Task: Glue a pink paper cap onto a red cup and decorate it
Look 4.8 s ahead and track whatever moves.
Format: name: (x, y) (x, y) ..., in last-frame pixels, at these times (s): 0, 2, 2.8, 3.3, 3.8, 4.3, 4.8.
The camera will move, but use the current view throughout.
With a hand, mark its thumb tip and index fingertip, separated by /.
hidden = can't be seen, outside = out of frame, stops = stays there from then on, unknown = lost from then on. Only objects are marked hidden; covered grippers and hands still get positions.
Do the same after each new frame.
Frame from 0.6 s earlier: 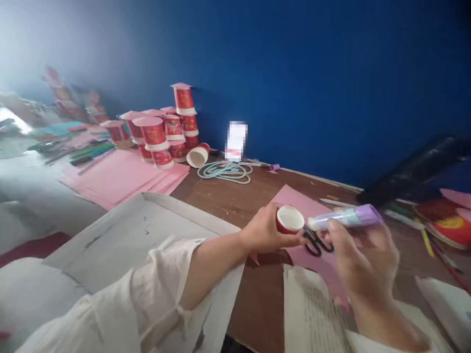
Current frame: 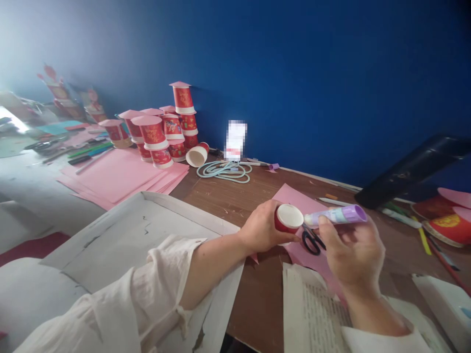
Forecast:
left hand: (303, 242)/(286, 211) (301, 242)/(288, 198) (303, 238)/(285, 208) (301, 235)/(280, 209) (301, 235)/(278, 208) (294, 234)/(281, 193) (298, 237)/(284, 212)
right hand: (320, 216)/(330, 213) (343, 207)/(334, 217) (318, 213)/(323, 216) (315, 215)/(322, 215) (311, 216)/(318, 219) (338, 207)/(329, 211) (322, 212)/(323, 212)

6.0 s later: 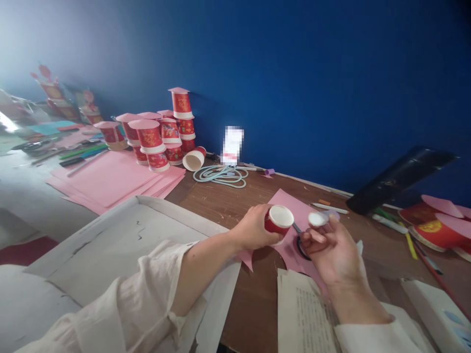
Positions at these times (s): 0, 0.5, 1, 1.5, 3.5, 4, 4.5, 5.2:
red paper cup: (279, 222) (281, 222) (281, 222) (284, 223) (285, 224) (283, 225) (285, 223) (277, 236)
purple glue stick: (320, 220) (322, 221) (331, 219) (327, 221) (327, 212) (299, 203) (329, 204) (314, 222)
left hand: (285, 238)/(282, 217) (292, 239)/(274, 220) (295, 247)/(275, 205) (291, 239)/(277, 220) (296, 242)/(280, 218) (293, 241)/(279, 219) (297, 242)/(278, 214) (304, 242)/(295, 218)
right hand: (331, 213)/(320, 217) (307, 223)/(310, 219) (334, 214)/(322, 222) (313, 221)/(319, 221) (314, 214)/(315, 209) (288, 211)/(295, 211) (318, 205)/(311, 204) (317, 225)/(316, 199)

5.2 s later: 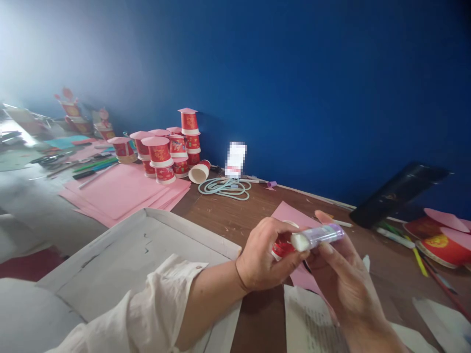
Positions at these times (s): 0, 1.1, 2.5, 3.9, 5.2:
red paper cup: (283, 249) (283, 249) (286, 235) (285, 234) (288, 238)
purple glue stick: (318, 236) (308, 243) (331, 231) (325, 237) (332, 233)
left hand: (309, 257)/(299, 232) (313, 259)/(310, 237) (299, 252)/(282, 229) (300, 251)/(281, 229) (300, 246)/(292, 219)

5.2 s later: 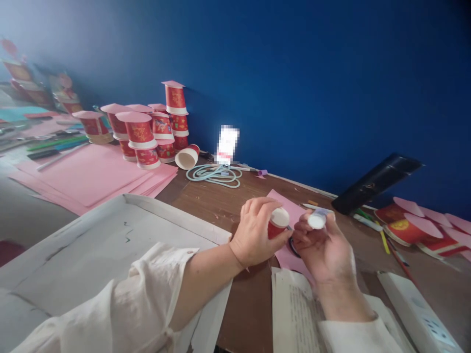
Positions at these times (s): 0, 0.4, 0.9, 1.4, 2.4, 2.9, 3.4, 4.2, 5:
purple glue stick: (319, 219) (296, 198) (288, 202) (288, 199) (308, 197) (315, 203) (315, 207) (311, 214) (311, 214)
left hand: (289, 231)/(282, 206) (286, 232)/(276, 212) (284, 231)/(275, 213) (281, 231)/(273, 214) (287, 230)/(274, 213) (292, 237)/(273, 209) (285, 237)/(269, 206) (287, 235)/(266, 215) (284, 230)/(271, 215)
right hand: (330, 210)/(315, 212) (290, 198)/(290, 197) (281, 206)/(286, 208) (281, 204)/(289, 209) (300, 196)/(302, 190) (318, 196)/(308, 199) (311, 207)/(307, 202) (299, 214)/(306, 210) (306, 212)/(306, 209)

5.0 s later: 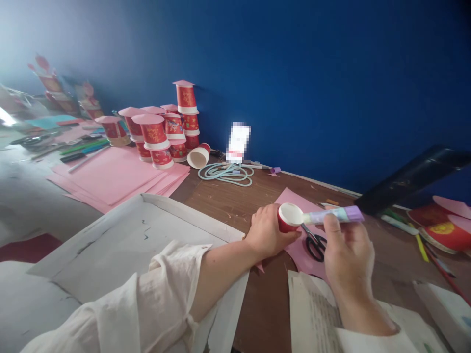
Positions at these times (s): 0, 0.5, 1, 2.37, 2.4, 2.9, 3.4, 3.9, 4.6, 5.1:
purple glue stick: (333, 215) (336, 215) (343, 215) (309, 202) (312, 202) (312, 203) (365, 227) (355, 216) (336, 252) (330, 253)
left hand: (301, 231)/(286, 214) (300, 232)/(285, 215) (300, 232)/(285, 215) (301, 234)/(285, 215) (301, 234)/(285, 215) (295, 232)/(285, 218) (298, 233)/(284, 214) (299, 230)/(280, 193) (320, 260)/(349, 258) (323, 258)/(346, 266)
right hand: (328, 213)/(326, 209) (338, 212)/(327, 209) (339, 212)/(331, 206) (300, 206)/(303, 203) (301, 207)/(304, 205) (304, 207)/(306, 206) (370, 220)/(363, 219) (374, 207)/(353, 206) (350, 243)/(308, 229) (378, 241)/(317, 237)

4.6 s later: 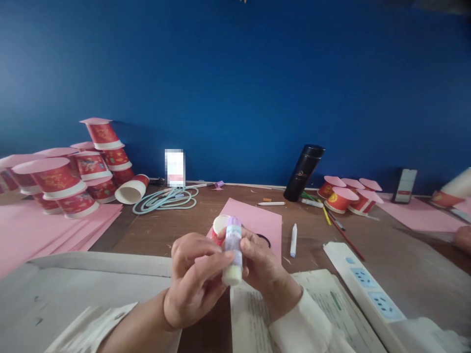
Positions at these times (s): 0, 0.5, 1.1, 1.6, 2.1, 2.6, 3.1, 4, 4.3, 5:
purple glue stick: (233, 251) (206, 258) (209, 218) (209, 216) (206, 219) (207, 223) (208, 224) (211, 222) (205, 225) (211, 231)
left hand: (224, 262)/(230, 254) (209, 263)/(206, 266) (209, 226)/(211, 216) (203, 224)/(214, 214) (218, 230)/(213, 215) (209, 230)/(207, 228) (211, 230)/(209, 228) (212, 231)/(213, 222) (221, 241)/(213, 202) (226, 245)/(225, 226)
right hand: (240, 239)/(218, 237) (255, 230)/(223, 242) (235, 210)/(230, 203) (215, 211)/(210, 204) (210, 218)/(203, 211) (208, 219)/(208, 217) (209, 220)/(207, 218) (215, 215)/(211, 211) (241, 213)/(245, 200) (240, 225)/(243, 225)

